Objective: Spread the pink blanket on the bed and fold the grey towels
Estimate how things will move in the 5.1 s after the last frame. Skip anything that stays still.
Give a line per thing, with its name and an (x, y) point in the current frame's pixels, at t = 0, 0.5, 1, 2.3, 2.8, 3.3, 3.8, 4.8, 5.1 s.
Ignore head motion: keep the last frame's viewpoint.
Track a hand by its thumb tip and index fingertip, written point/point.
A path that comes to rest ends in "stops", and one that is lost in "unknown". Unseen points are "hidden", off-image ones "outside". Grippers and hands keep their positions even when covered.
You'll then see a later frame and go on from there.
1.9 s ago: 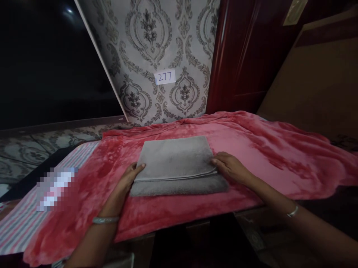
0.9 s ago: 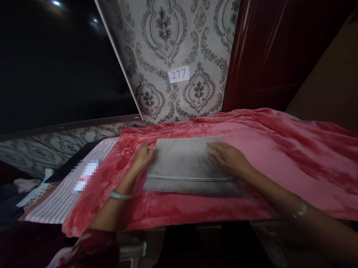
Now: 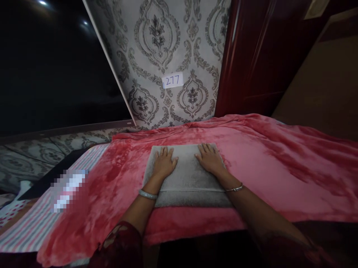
grey folded towel: (186, 173) (186, 173) (186, 173) (197, 158) (189, 182) (189, 179) (178, 200) (185, 173) (185, 176)
left hand: (176, 158)/(172, 149) (196, 162)/(195, 151) (163, 165)/(158, 156) (151, 129)/(153, 124) (177, 143)/(179, 139) (167, 232)/(186, 225) (158, 218)/(152, 205) unknown
right hand: (196, 155)/(199, 146) (205, 157)/(200, 147) (205, 158)/(200, 150) (235, 144)/(229, 133) (214, 222)/(214, 193) (204, 211)/(195, 203) (218, 178)/(211, 175) (217, 157)/(212, 153) (204, 157)/(202, 144)

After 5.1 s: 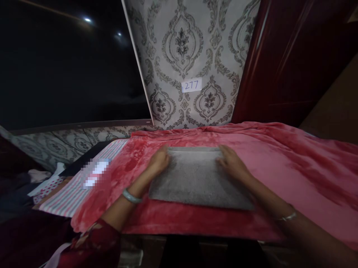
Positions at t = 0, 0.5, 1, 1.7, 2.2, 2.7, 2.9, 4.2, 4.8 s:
left hand: (170, 157)/(171, 148) (187, 164)/(186, 155) (187, 164)/(185, 154) (184, 175)/(183, 163) (166, 168)/(168, 159) (166, 170)/(168, 161) (166, 170)/(168, 160) (182, 160)/(182, 151) (183, 162)/(182, 154)
right hand: (217, 160)/(216, 148) (200, 167)/(201, 156) (217, 167)/(219, 156) (230, 196)/(231, 180) (173, 166)/(170, 155) (206, 164)/(207, 154) (225, 165)/(227, 155) (196, 165)/(192, 154) (221, 159)/(224, 151)

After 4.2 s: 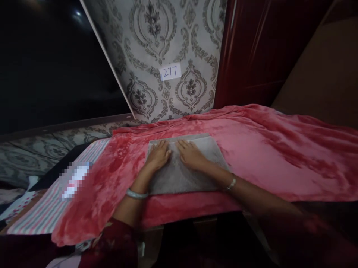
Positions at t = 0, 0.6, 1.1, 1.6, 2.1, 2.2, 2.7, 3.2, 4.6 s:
left hand: (168, 152)/(167, 143) (170, 154)/(167, 146) (153, 148)/(144, 144) (150, 143)/(149, 143) (138, 179)/(143, 175) (133, 176)/(139, 171) (173, 157)/(170, 148) (173, 157)/(169, 147) (174, 169)/(174, 157)
right hand: (181, 155)/(177, 144) (205, 145)/(207, 137) (206, 142)/(204, 140) (204, 133)/(207, 133) (244, 169)/(237, 169) (246, 165)/(237, 164) (176, 161)/(175, 150) (212, 151)/(215, 140) (178, 178)/(177, 163)

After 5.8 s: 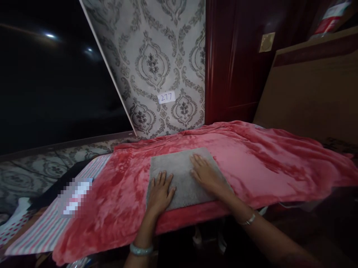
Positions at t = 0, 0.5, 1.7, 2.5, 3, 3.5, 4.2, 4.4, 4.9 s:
grey folded towel: (184, 177) (184, 177) (184, 177) (182, 176) (183, 175) (180, 165) (181, 169) stops
left hand: (172, 187)/(171, 175) (171, 188)/(171, 176) (167, 159)/(164, 155) (155, 159)/(154, 162) (157, 167)/(157, 168) (151, 160)/(150, 159) unknown
right hand: (197, 171)/(194, 159) (188, 168)/(190, 157) (198, 152)/(201, 147) (202, 151)/(204, 148) (204, 158)/(203, 157) (204, 151)/(203, 148) (178, 156)/(178, 146) (158, 167)/(158, 157) (159, 169)/(157, 162)

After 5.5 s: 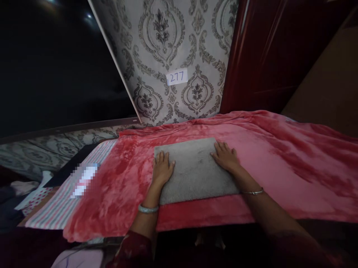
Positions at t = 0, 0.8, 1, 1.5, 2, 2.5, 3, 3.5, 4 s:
left hand: (172, 162)/(167, 153) (176, 175)/(174, 164) (175, 175)/(174, 164) (175, 176)/(174, 165) (174, 154)/(172, 147) (175, 155)/(173, 148) (163, 161)/(156, 152) (176, 174)/(168, 162) (180, 193)/(185, 181)
right hand: (210, 152)/(213, 144) (222, 179)/(224, 164) (229, 174)/(234, 160) (184, 161)/(184, 150) (179, 152)/(177, 145) (210, 145)/(212, 139) (216, 153)/(216, 143) (193, 171)/(190, 160) (192, 170)/(189, 159)

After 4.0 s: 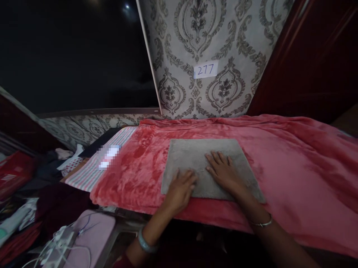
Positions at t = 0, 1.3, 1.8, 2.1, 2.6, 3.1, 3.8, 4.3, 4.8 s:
left hand: (191, 185)/(197, 175) (186, 150)/(184, 143) (186, 149)/(184, 142) (185, 149)/(184, 142) (173, 148)/(168, 141) (177, 155)/(174, 153) (169, 154)/(166, 147) (184, 159)/(183, 149) (184, 157)/(183, 148)
right hand: (206, 166)/(204, 155) (205, 149)/(206, 141) (228, 154)/(231, 144) (214, 170)/(214, 157) (239, 163)/(243, 150) (237, 160)/(236, 156) (228, 157)/(228, 144) (193, 154)/(195, 145) (228, 158)/(232, 148)

